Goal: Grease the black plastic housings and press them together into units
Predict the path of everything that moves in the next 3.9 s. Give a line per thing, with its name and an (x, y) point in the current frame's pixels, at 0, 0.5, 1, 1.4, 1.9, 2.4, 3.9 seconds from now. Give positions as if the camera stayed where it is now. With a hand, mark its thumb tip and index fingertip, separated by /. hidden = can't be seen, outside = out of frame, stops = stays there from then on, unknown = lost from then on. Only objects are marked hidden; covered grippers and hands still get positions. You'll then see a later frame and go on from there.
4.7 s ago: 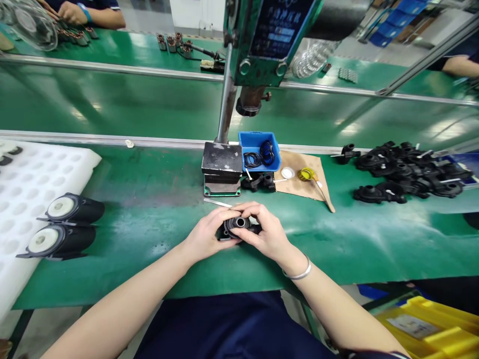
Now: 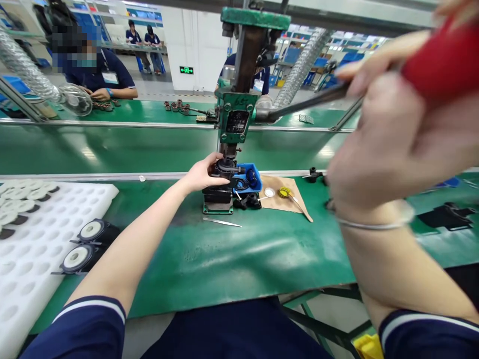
black cylindrical housing with white rotor: (221, 182) (222, 182) (221, 215) (221, 251) (212, 250) (212, 252) (224, 256)
black pump cover with nozzle: (225, 168) (227, 168) (228, 205) (229, 246) (218, 246) (218, 247) (232, 252)

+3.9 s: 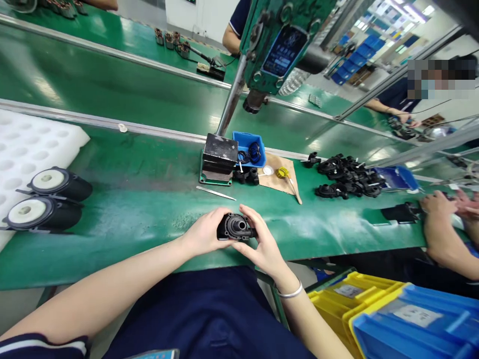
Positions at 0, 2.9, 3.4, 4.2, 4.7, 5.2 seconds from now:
black cylindrical housing with white rotor: (227, 229) (384, 206) stops
black pump cover with nozzle: (240, 226) (401, 205) stops
black cylindrical housing with white rotor: (40, 214) hidden (70, 184) (205, 215) (199, 208) (169, 209)
black pump cover with white shaft: (326, 190) (337, 191) (312, 194) (265, 200) (259, 199) (343, 192)
left hand: (235, 243)/(234, 217) (238, 237)/(248, 229) (105, 192)/(51, 165) (210, 222)/(214, 197) (209, 213)/(208, 187) (183, 213)/(180, 186)
right hand: (234, 244)/(243, 209) (346, 184)/(346, 180) unknown

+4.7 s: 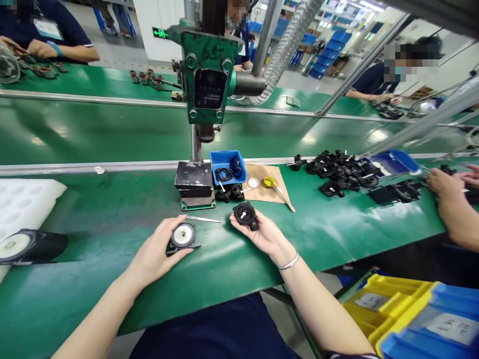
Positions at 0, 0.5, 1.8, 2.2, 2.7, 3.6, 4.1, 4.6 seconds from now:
black cylindrical housing with white rotor: (182, 238) (155, 244) (198, 250) (202, 250) (202, 249) (202, 252) (193, 256) (191, 260)
black pump cover with white shaft: (245, 215) (331, 192) (332, 197) stops
black pump cover with white shaft: (237, 193) (237, 193) (246, 215) (243, 211) (253, 205) (225, 215) (209, 246) (211, 249)
left hand: (189, 245)/(185, 216) (162, 249)/(157, 220) (206, 259)/(202, 225) (209, 261)/(201, 226) (209, 262)/(201, 226) (208, 269)/(199, 226) (208, 269)/(199, 226) (207, 268)/(203, 234)
right hand: (249, 207)/(238, 210) (339, 183)/(336, 188) (247, 226)/(243, 228) (248, 222)/(239, 218) (253, 206)/(249, 199) (222, 208)/(216, 207) (206, 248)/(199, 238) (204, 257)/(204, 243)

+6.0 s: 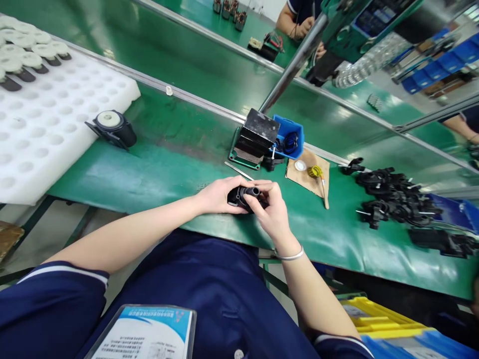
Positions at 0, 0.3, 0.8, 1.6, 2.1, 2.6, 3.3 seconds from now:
black cylindrical housing with white rotor: (236, 197) (250, 207) (256, 210) (267, 182) (274, 129) (281, 123) (285, 124)
black pump cover with white shaft: (251, 196) (259, 185) (267, 182) (281, 160) (289, 110) (298, 107) (300, 107)
left hand: (247, 213)/(251, 190) (264, 209)/(258, 180) (277, 207)/(267, 182) (280, 185)/(273, 153) (290, 132)/(286, 102) (298, 128)/(292, 99) (298, 128)/(290, 101)
right hand: (247, 196)/(254, 192) (274, 181)/(270, 169) (269, 199)/(253, 185) (325, 173)/(318, 156) unknown

